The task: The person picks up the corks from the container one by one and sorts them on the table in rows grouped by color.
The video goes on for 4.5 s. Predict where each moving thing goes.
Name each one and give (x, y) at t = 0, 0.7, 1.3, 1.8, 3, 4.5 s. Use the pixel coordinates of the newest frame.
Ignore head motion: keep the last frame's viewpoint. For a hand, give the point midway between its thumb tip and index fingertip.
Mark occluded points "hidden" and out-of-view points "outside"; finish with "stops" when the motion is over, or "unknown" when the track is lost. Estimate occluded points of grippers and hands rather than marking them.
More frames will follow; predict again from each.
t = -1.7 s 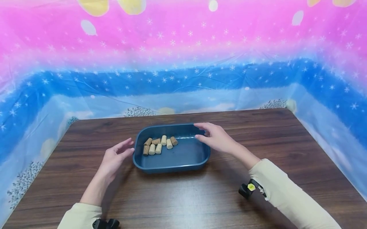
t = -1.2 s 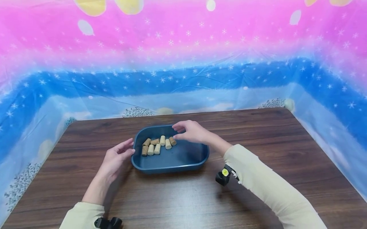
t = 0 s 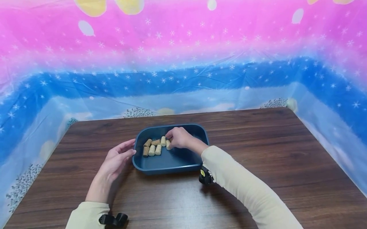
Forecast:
light beige cork: (169, 144) (168, 144) (167, 138) (168, 138) (182, 124) (211, 130)
right hand: (164, 141) (163, 140) (163, 136) (164, 136) (177, 122) (206, 128)

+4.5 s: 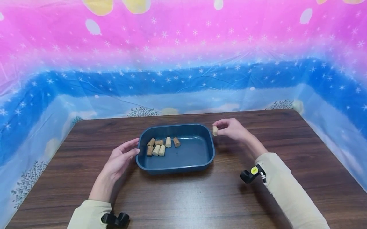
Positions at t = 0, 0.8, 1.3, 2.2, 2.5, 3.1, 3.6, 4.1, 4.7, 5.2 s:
light beige cork: (215, 131) (221, 141) (220, 141) stops
right hand: (210, 128) (216, 138) (215, 139) (214, 139) (214, 139) (218, 129) (206, 122) (186, 124) (171, 132) (167, 136)

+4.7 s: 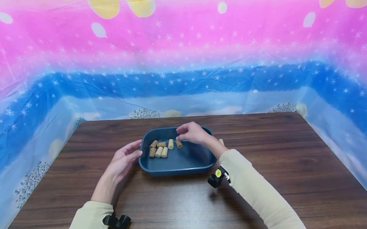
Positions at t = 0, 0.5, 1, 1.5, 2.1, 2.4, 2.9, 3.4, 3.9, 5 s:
light beige cork: (171, 144) (171, 144) (171, 145) (170, 144) (170, 143) (169, 142) (172, 140) (177, 137) (189, 131) (212, 128)
right hand: (174, 133) (170, 137) (166, 141) (166, 141) (166, 139) (166, 138) (169, 138) (174, 136) (184, 130) (206, 126)

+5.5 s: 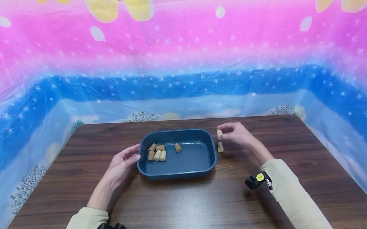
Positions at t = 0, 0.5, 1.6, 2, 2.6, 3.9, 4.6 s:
light beige cork: (220, 134) (228, 140) (232, 146) stops
right hand: (214, 131) (222, 137) (226, 144) (225, 143) (225, 143) (201, 129) (175, 137)

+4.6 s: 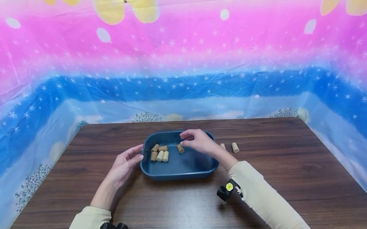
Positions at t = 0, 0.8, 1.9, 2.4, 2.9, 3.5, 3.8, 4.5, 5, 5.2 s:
light beige cork: (166, 156) (166, 156) (166, 156) (164, 155) (174, 142) (188, 137) (200, 135) (219, 135) (233, 139) (238, 140)
right hand: (178, 138) (164, 149) (163, 153) (162, 152) (171, 139) (184, 135) (195, 132) (213, 132) (227, 136) (231, 138)

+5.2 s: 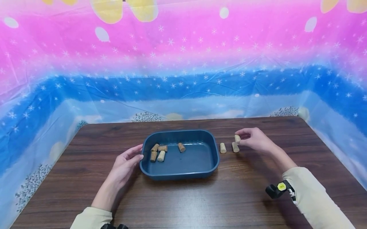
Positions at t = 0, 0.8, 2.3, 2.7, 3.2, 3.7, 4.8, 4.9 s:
light beige cork: (237, 139) (249, 145) stops
right hand: (231, 137) (241, 142) (242, 144) (242, 144) (240, 133) (221, 129) (178, 136) (174, 137)

